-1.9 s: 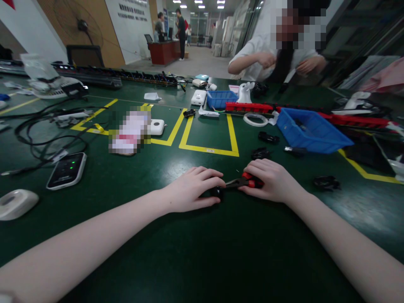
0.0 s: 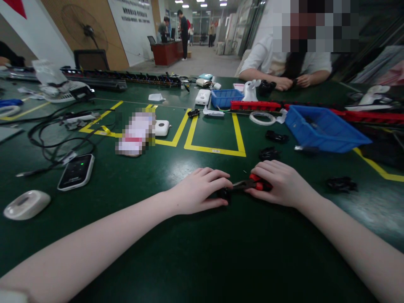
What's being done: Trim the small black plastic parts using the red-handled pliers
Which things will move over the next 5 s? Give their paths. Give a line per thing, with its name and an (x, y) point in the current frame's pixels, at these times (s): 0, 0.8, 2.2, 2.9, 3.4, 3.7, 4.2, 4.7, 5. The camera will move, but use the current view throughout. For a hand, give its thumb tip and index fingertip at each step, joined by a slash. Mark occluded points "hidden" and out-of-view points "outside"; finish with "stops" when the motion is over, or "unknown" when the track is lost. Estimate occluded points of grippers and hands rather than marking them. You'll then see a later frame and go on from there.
red-handled pliers: (253, 183) (254, 182) (254, 182) (272, 190) (280, 194) (282, 195) (280, 191) (279, 189) (282, 181)
small black plastic part: (221, 194) (219, 190) (221, 192) (219, 191) (221, 193) (218, 194) (220, 210) (227, 204) (225, 195)
left hand: (226, 203)/(232, 189) (226, 200)/(231, 186) (222, 198)/(235, 187) (222, 200)/(235, 186) (224, 202)/(236, 189) (221, 202)/(235, 189) (221, 217)/(238, 203) (229, 212)/(241, 197) (226, 203)/(238, 191)
right hand: (247, 187)/(252, 180) (247, 185)/(254, 176) (250, 189)/(250, 174) (280, 209)/(273, 181) (292, 216)/(286, 184) (293, 219)/(285, 186) (290, 212)/(283, 183) (286, 205)/(284, 181) (286, 197)/(285, 177)

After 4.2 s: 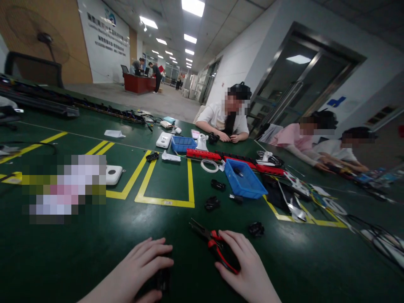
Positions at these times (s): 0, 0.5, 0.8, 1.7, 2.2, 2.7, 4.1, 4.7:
red-handled pliers: (214, 241) (213, 240) (214, 231) (217, 234) (219, 234) (235, 249) (235, 241) (229, 241)
small black plastic part: (158, 281) (165, 271) (166, 258) (168, 262) (168, 263) (169, 264) (183, 235) (182, 238)
left hand: (157, 292)/(176, 267) (166, 282)/(179, 259) (166, 268)/(178, 251) (168, 272)/(184, 255) (162, 272)/(182, 254) (169, 275)/(181, 256) (189, 249)/(195, 233) (186, 252)/(194, 236)
right hand: (220, 262)/(216, 232) (217, 256)/(216, 231) (217, 247)/(217, 227) (220, 254)/(220, 226) (226, 255)/(233, 223) (246, 250)/(245, 227) (249, 242)/(248, 228) (239, 242)/(243, 225)

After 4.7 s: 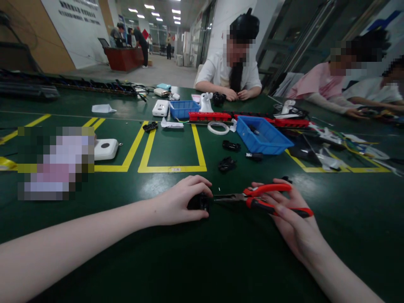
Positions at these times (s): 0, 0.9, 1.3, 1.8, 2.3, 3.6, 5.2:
red-handled pliers: (258, 199) (254, 202) (246, 208) (256, 223) (257, 213) (249, 195) (223, 160)
small black plastic part: (199, 203) (201, 240) (197, 232) (200, 234) (205, 247) (195, 222) (184, 162)
left hand: (206, 216)/(214, 198) (203, 248)/(213, 231) (205, 234)/(209, 221) (207, 240)/(212, 226) (215, 267)/(220, 235) (203, 235)/(207, 212) (195, 165)/(193, 159)
right hand: (273, 198)/(274, 180) (264, 211)/(270, 187) (258, 213)/(260, 187) (261, 233)/(265, 200) (275, 218)/(272, 183) (269, 180)/(256, 176) (230, 158)/(231, 155)

